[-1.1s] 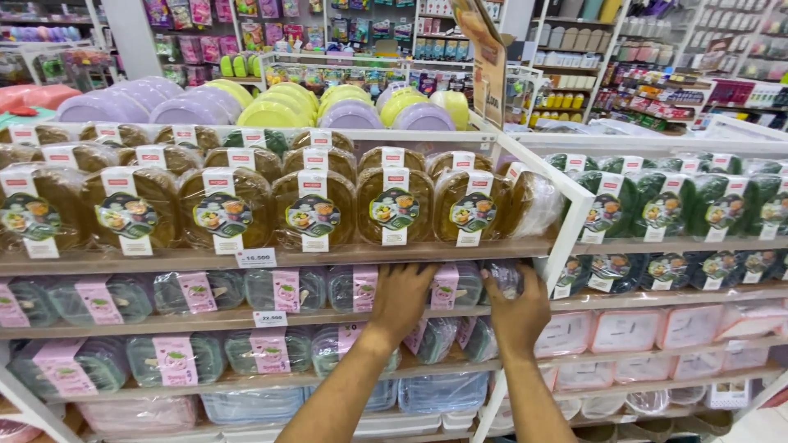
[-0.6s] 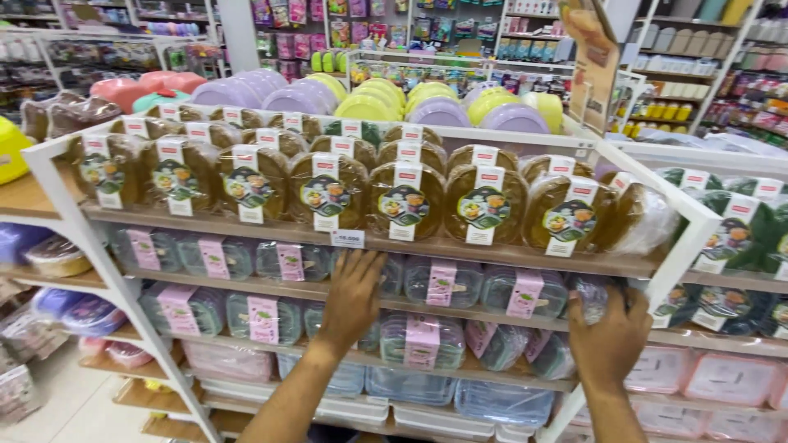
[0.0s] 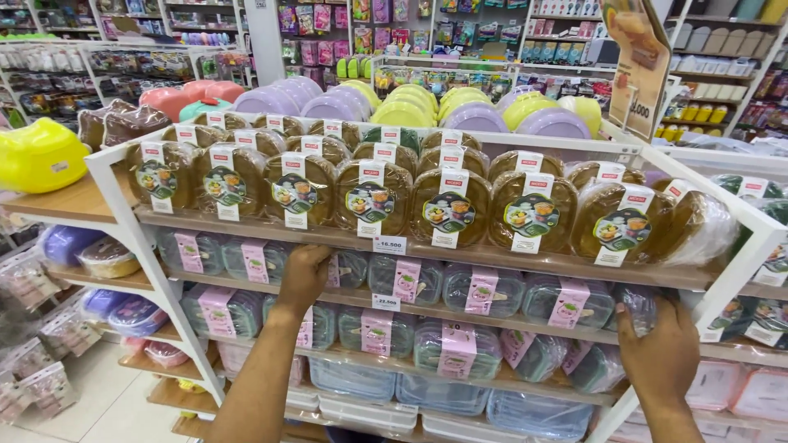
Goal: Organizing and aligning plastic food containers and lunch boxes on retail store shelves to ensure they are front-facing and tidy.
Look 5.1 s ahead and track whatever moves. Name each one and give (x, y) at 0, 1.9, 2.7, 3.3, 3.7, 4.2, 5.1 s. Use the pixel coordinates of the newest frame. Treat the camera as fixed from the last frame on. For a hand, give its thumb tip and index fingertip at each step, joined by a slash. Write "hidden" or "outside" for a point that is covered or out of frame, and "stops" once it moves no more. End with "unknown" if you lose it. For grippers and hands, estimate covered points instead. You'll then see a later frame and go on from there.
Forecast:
dark navy lunch box: (726, 317) (726, 317) (718, 314) (751, 317) (731, 311) (746, 317) (740, 313)
dark navy lunch box: (771, 320) (771, 320) outside outside outside (782, 320) (763, 314)
left hand: (322, 263)/(334, 264) outside (722, 346)/(681, 312) (786, 350)/(766, 309) (784, 328)/(760, 291) (778, 345)/(765, 318) (777, 344)/(781, 299)
right hand: (623, 308)/(653, 299) outside (752, 313)/(749, 301) outside outside outside outside

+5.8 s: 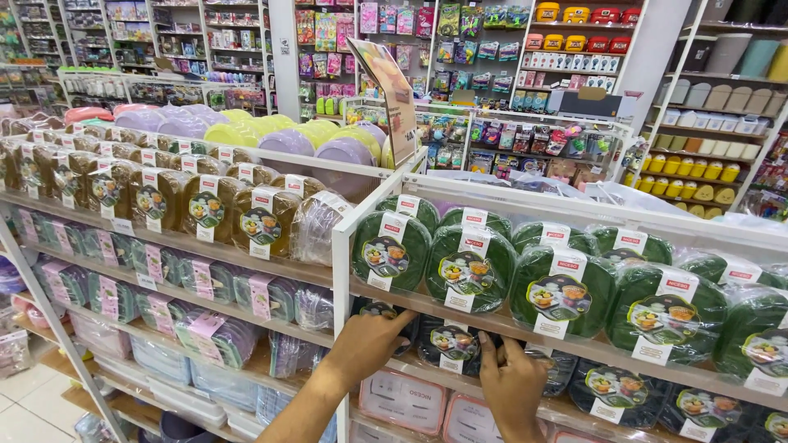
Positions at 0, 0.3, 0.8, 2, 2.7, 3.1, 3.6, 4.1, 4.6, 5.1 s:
dark navy lunch box: (547, 367) (547, 367) (547, 367) (523, 366) stops
dark navy lunch box: (617, 390) (617, 390) (617, 390) (617, 390) (617, 390) (617, 390) (603, 382) (613, 387) (623, 389) (621, 387)
left hand: (402, 343)/(414, 313) (402, 341)/(415, 313) (403, 340)/(414, 312) (489, 383)/(499, 332) (529, 381)/(501, 339) (535, 387)/(489, 333) (529, 377)/(501, 326) (522, 359)/(508, 324) (516, 364)/(506, 327) (521, 365)/(512, 341)
right hand: (481, 337)/(492, 355) (485, 336)/(495, 359) (486, 332)/(481, 355) (548, 358)/(560, 352) (570, 358)/(573, 353) (572, 360)/(573, 354) (659, 386)/(673, 417) (612, 391)/(619, 379) (558, 376)/(576, 350) (560, 367)/(562, 357)

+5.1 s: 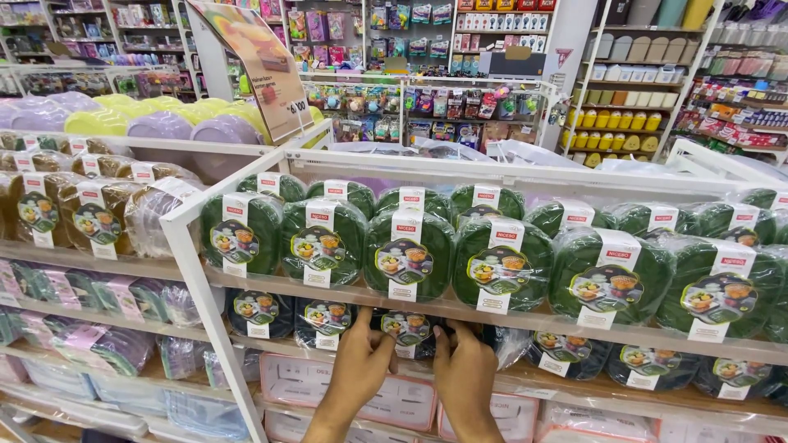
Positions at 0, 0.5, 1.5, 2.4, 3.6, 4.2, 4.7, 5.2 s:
dark navy lunch box: (565, 349) (565, 349) (568, 350) (567, 350) (580, 356) stops
dark navy lunch box: (737, 374) (737, 374) (737, 374) (737, 374) (737, 374) (742, 376) (718, 376) (720, 378)
left hand: (391, 336)/(387, 312) (390, 339)/(377, 302) (448, 367)/(443, 315) (545, 354)/(476, 322) (572, 390)/(583, 337) (637, 399)/(627, 341) (737, 418)/(726, 357) (741, 407)/(721, 359)
right hand: (437, 331)/(443, 321) (437, 336)/(445, 326) (528, 335)/(539, 319) (572, 344)/(601, 371) (690, 349)/(686, 380) (709, 358)/(708, 387) (787, 365)/(776, 397) (784, 375)/(777, 378)

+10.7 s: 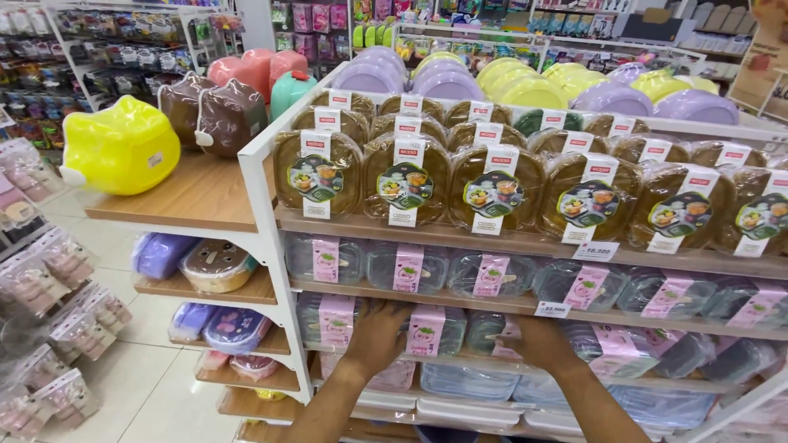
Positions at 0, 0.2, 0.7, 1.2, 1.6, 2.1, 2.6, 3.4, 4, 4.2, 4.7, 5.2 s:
green container pack with pink label: (502, 336) (500, 336) (520, 342) (524, 341) (516, 340) (514, 341) (506, 338) stops
green container pack with pink label: (612, 349) (612, 349) (612, 349) (598, 350) (597, 350) (608, 352) (622, 352) (628, 351) (621, 348) (624, 347) (619, 351) (607, 351)
green container pack with pink label: (678, 352) (678, 352) (678, 352) (678, 352) (678, 352) (678, 352) (667, 354) (674, 347) (667, 347) (664, 348) (658, 351) (672, 356)
left hand: (403, 332)/(418, 304) (406, 334)/(421, 305) (488, 350)/(491, 315) (498, 341)/(509, 319) (485, 332)/(502, 321) (526, 348)/(525, 327) (592, 371)/(612, 335) (602, 373)/(620, 356) (603, 370)/(619, 323) (599, 367)/(621, 332) (597, 351)/(617, 319) (591, 350)/(603, 320)
right hand: (495, 341)/(502, 299) (496, 334)/(499, 306) (539, 365)/(538, 313) (590, 355)/(579, 321) (592, 359)/(592, 322) (608, 366)/(640, 320) (668, 341)/(679, 321) (683, 356)/(684, 319) (674, 349)/(672, 326) (671, 346)/(674, 326) (663, 345)/(668, 328) (699, 350)/(684, 331)

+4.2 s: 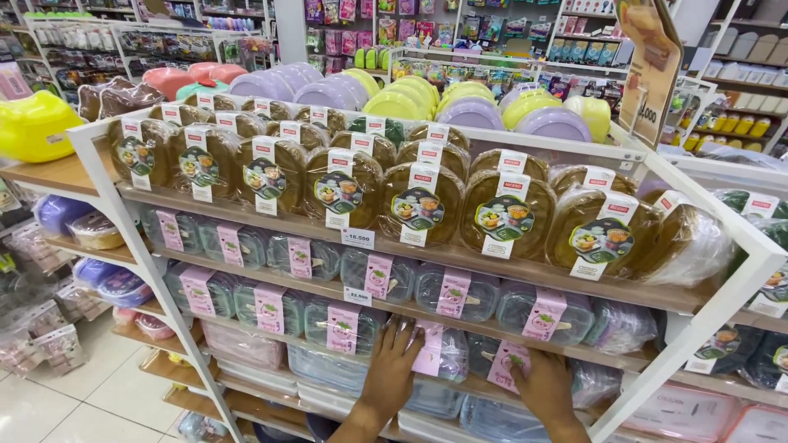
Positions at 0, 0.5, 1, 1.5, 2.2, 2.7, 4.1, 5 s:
green container pack with pink label: (431, 349) (429, 354) (428, 354) (411, 348) stops
green container pack with pink label: (506, 364) (508, 369) (507, 372) (506, 372) (513, 374) (512, 373) (523, 373) (523, 373)
wrapped purple and green container pack: (595, 383) (595, 383) (595, 383) (595, 383) (577, 389) (577, 385) (587, 387) (587, 387)
left hand: (402, 365)/(424, 333) (407, 350)/(430, 321) (408, 350)/(427, 323) (453, 375)/(470, 335) (490, 351)/(496, 342) (487, 352)/(494, 341) (494, 387)/(500, 350) outside
right hand: (510, 362)/(521, 344) (510, 363)/(525, 347) (531, 369)/(525, 349) (532, 369)/(526, 346) (567, 383)/(591, 363) (564, 382)/(594, 367) unknown

